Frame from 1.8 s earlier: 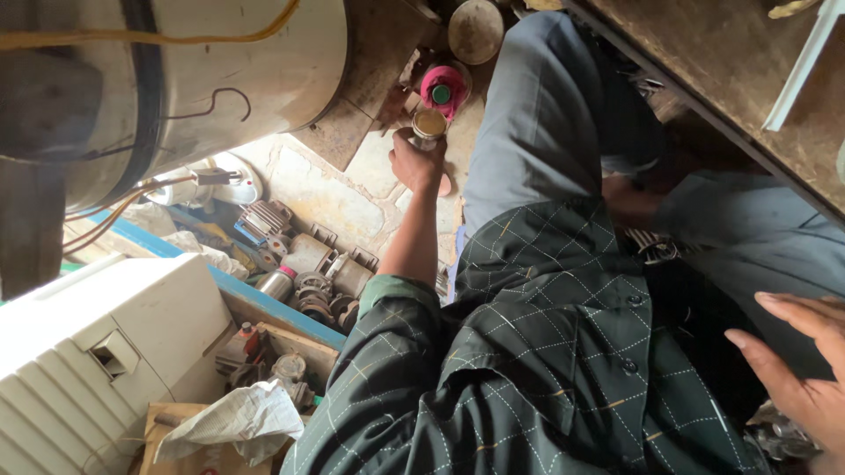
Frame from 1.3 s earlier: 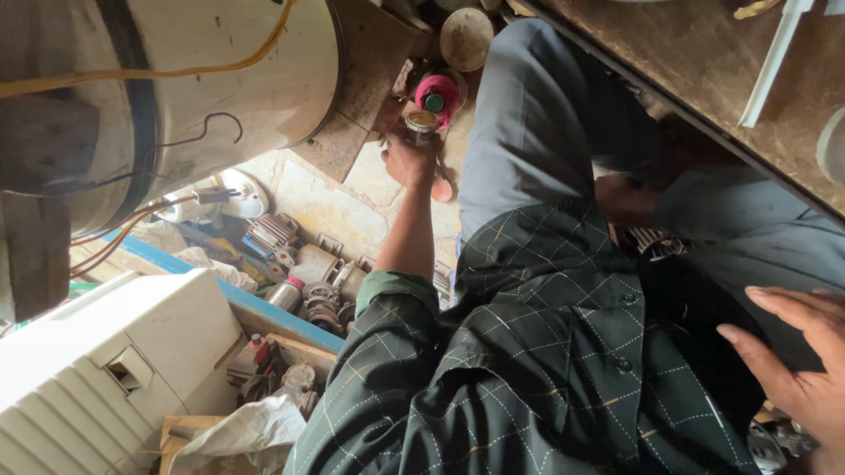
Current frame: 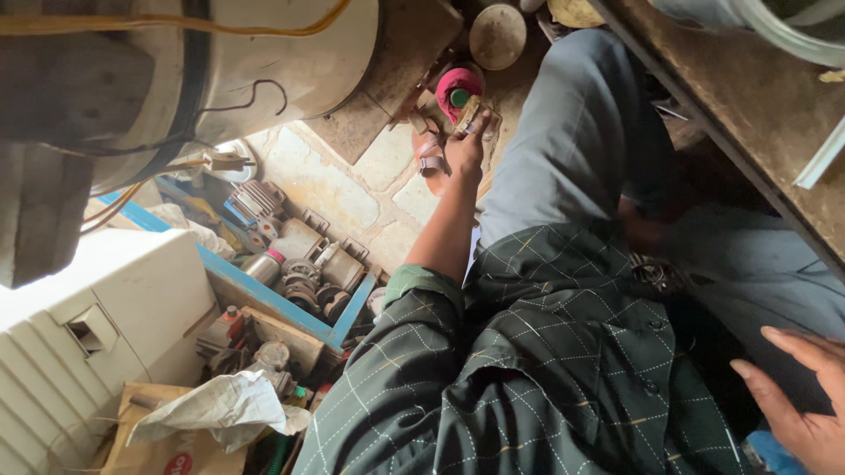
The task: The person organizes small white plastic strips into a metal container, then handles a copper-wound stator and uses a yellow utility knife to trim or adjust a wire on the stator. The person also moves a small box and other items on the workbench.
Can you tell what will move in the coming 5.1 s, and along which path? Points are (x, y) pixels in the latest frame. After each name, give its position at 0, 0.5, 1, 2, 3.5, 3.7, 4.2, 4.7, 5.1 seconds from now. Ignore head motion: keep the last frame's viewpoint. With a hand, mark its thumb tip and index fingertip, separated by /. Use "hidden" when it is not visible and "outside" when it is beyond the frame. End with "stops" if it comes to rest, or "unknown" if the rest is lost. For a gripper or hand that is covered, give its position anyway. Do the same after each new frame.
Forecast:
small jar with gold lid: (477, 120) (473, 106) (465, 104) (502, 121) hidden hidden hidden hidden hidden
left hand: (490, 101)/(483, 123) (466, 83)/(476, 92) (433, 94)/(467, 87) (453, 129)/(461, 125) (743, 268)/(748, 251) (749, 266)/(754, 248) (765, 263)/(773, 232) (756, 259)/(753, 240) (765, 256)/(767, 234)
right hand: (738, 363)/(771, 336) (734, 371)/(765, 347) (756, 373)/(785, 349) outside outside outside outside outside outside

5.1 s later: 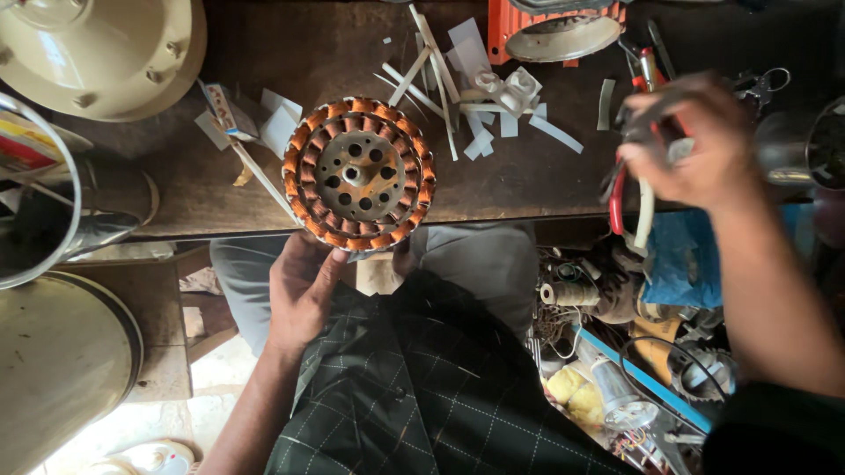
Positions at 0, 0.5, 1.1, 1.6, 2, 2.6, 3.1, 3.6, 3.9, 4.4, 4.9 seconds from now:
copper-wound stator: (359, 174) (357, 176) (357, 171) (354, 177) (337, 204) (322, 52) (347, 49) (341, 72) (318, 64) stops
large dark scissors: (647, 125) (736, 147) (680, 153) (687, 133) stops
small blue and white matchbox: (227, 111) (227, 111) (227, 111) (227, 111) (227, 111) (227, 111) (227, 111) (227, 111) (227, 111) (227, 111) (252, 90)
long wide white plastic strip: (265, 182) (265, 182) (265, 182) (265, 182) (265, 182) (265, 182) (265, 182) (265, 182) (265, 182) (241, 122) (237, 136)
bunch of white plastic strips: (417, 74) (417, 74) (417, 74) (417, 74) (402, 91) (438, 98) (463, 144) (454, 143) stops
left hand: (341, 252)/(338, 238) (354, 256)/(351, 231) (302, 242)/(306, 182) (356, 237)/(373, 187) (334, 275)/(347, 215) (317, 129)/(318, 75) (341, 106)/(353, 63) (348, 143)/(344, 100) (347, 255)/(343, 218) (270, 150)/(227, 143) (253, 152)/(242, 148)
right hand: (629, 148)/(639, 105) (757, 121)/(783, 86) (667, 108)/(694, 72) (469, 128)/(474, 88) (380, 111)/(379, 55) (418, 180)/(412, 150) (467, 134)/(472, 110) (515, 170)/(516, 159) (417, 186)/(418, 170) (240, 150)/(261, 78) (267, 115)/(261, 60)

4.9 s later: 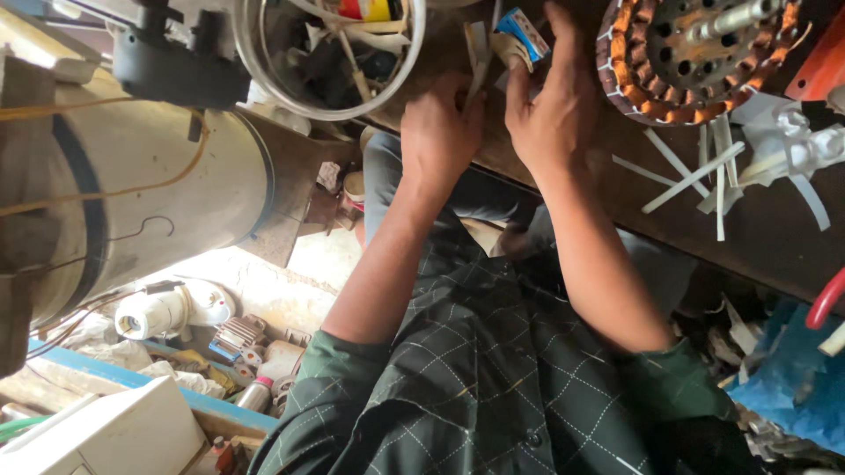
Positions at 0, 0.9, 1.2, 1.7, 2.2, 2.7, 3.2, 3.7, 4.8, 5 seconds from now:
round steel container: (330, 46) (330, 46) (330, 46) (330, 46) (351, 39) (302, 18) (444, 172) (503, 163) (509, 175) (522, 163)
small blue and white matchbox: (523, 36) (408, 25) (340, 21) (377, 42) (377, 42) (355, 41) (480, 187) (528, 190) hidden hidden
long wide white plastic strip: (477, 73) (248, 43) (213, 56) (357, 67) (344, 67) (332, 66) (487, 194) (536, 189) (537, 179) hidden
bunch of white plastic strips: (696, 175) (696, 175) (696, 175) (696, 175) (696, 175) (696, 175) (696, 175) (663, 177) (568, 120) (488, 164)
left hand: (480, 93)/(470, 85) (268, 114)/(258, 114) (194, 91)/(181, 81) (318, 62)/(321, 30) (356, 63)/outside (355, 104)/(317, 105) (439, 241)/(421, 214) (472, 241)/(469, 224) (545, 274)/(437, 150) (538, 271)/(405, 150)
right hand: (517, 65)/(552, 10) outside outside (418, 10)/outside (441, 87)/(457, 27) (501, 206)/(494, 193) (506, 245)/(527, 225) (640, 158)/(726, 109) (559, 125)/(595, 33) (473, 200)/(475, 128)

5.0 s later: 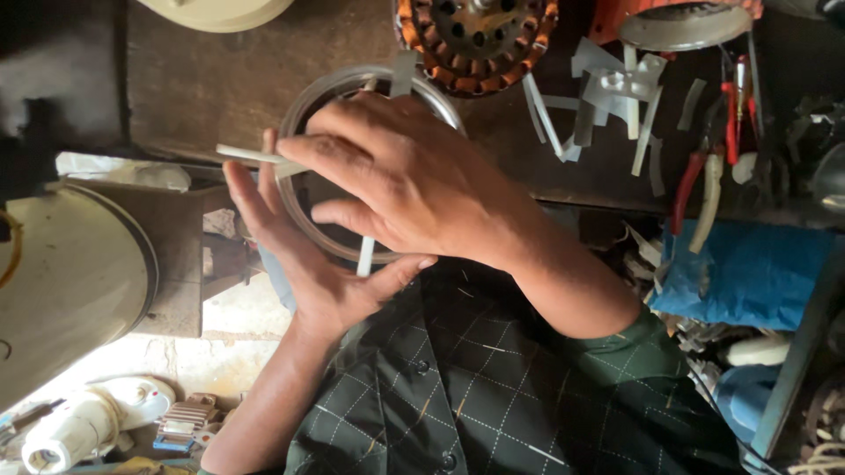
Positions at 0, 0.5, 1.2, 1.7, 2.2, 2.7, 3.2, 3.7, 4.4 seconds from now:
round steel container: (363, 165) (363, 171) (361, 175) (333, 192) (361, 198) (360, 200) (353, 205) (361, 192) (411, 169)
small blue and white matchbox: hidden (410, 185) (408, 165) (408, 158) (417, 179) (417, 182) (414, 183) (419, 182) (432, 178)
long wide white plastic strip: hidden hidden hidden hidden hidden hidden hidden (363, 185) (380, 181)
bunch of white plastic strips: (317, 178) (389, 163) (372, 146) (352, 135) (372, 156) (367, 155) (345, 150) (362, 149) (377, 142)
crumpled shiny plastic piece: (623, 82) (622, 85) (437, 176) (425, 200) (410, 233) (410, 240) (412, 246) (416, 245) (423, 242)
left hand: (417, 263)/(231, 186) (414, 254)/(224, 156) (350, 168)/(237, 128) (348, 151)/(228, 84) (324, 183)/(234, 138) (311, 193)/(226, 152) (310, 195)/(225, 148) (425, 250)/(268, 148) (424, 272)/(282, 152)
right hand: (322, 217)/(286, 146) (645, 113)/(636, 83) (491, 174)/(490, 165) (482, 83)/(464, 64) (418, 77)/(391, 61) (426, 220)/(419, 216) (386, 136)/(368, 127) (546, 137)/(564, 119) (675, 84)/(699, 70)

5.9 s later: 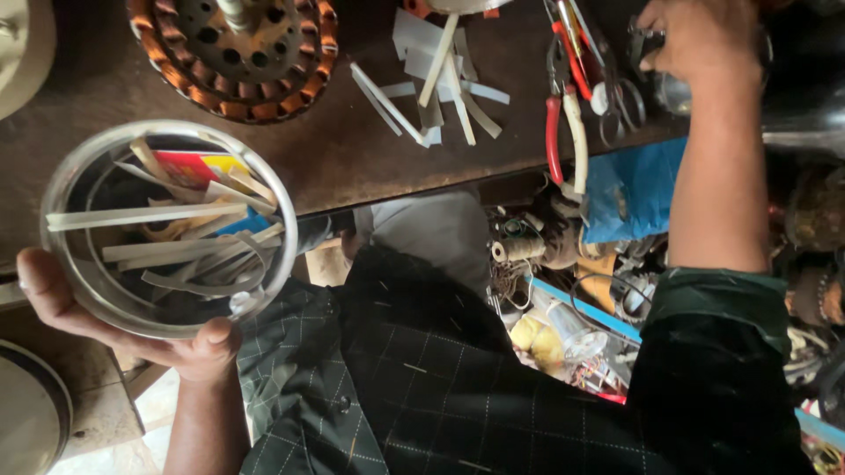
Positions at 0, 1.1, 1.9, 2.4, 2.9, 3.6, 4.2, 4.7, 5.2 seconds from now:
round steel container: (169, 230) (187, 219) (212, 203) (211, 201) (217, 200) (189, 217) (204, 201) (198, 214) (189, 211)
long wide white plastic strip: (165, 251) (184, 242) (191, 231) (187, 229) (190, 228) hidden hidden hidden hidden
bunch of white plastic strips: (145, 216) (158, 207) (173, 190) (174, 187) (173, 186) hidden hidden hidden hidden
crumpled shiny plastic piece: (243, 303) (256, 299) (273, 282) (273, 276) hidden hidden hidden hidden hidden
bunch of white strips and sheet offcuts: (433, 58) (433, 58) (415, 49) (433, 56) (521, 75) outside (117, 257) (76, 288) (64, 306)
left hand: (231, 324)/(36, 276) (241, 320)/(54, 264) (273, 304)/(85, 241) (280, 295)/(86, 227) (283, 283)/(96, 214) (304, 293)/(2, 221) (299, 294)/(66, 210) (300, 292)/(76, 211) (305, 295)/(76, 209)
right hand: (650, 60)/(656, 26) (603, 45)/(606, 37) (427, 83)/(427, 43) (474, 67)/(454, 52) outside (210, 200)/(158, 176) (199, 184)/(139, 185) (234, 201)/(189, 169) (250, 206)/(238, 197)

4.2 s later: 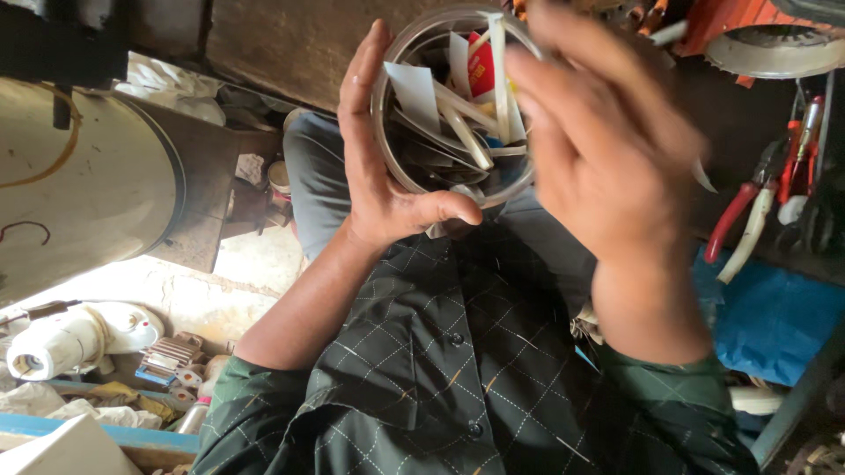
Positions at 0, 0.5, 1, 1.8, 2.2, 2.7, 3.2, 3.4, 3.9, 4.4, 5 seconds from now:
round steel container: (459, 108) (454, 115) (453, 108) (464, 104) (463, 108) (460, 110) (461, 107) (461, 108) (481, 97) (473, 103) (472, 104)
small blue and white matchbox: hidden hidden hidden hidden (510, 131) (479, 145) (488, 140) (432, 171) (424, 156) (418, 158) (417, 163)
bunch of white strips and sheet offcuts: (446, 108) (446, 105) (445, 113) (449, 122) (447, 116) (443, 113) (441, 116) (450, 103) (465, 102) (458, 107) (452, 111)
pile of small white plastic scraps: (654, 110) (654, 110) (654, 110) (654, 110) (654, 110) (654, 110) (654, 110) (654, 110) (654, 110) (669, 82) (683, 155)
left hand: (472, 226)/(361, 58) (475, 225)/(376, 61) (479, 229)/(380, 60) (476, 228)/(386, 65) (480, 226)/(390, 66) (475, 225)/(388, 68) (468, 235)/(388, 70) (463, 245)/(388, 70) (481, 230)/(402, 62) (482, 225)/(388, 70) (476, 233)/(382, 79)
right hand: (528, 87)/(509, 62) (475, 121)/(471, 75) (489, 131)/(487, 119) (499, 139)/(481, 89) (503, 139)/(500, 104) (487, 168)/(486, 100) (502, 147)/(541, 138) (450, 181)/(472, 176) (629, 163)/(638, 167) (639, 96)/(665, 68) (665, 188)/(719, 156)

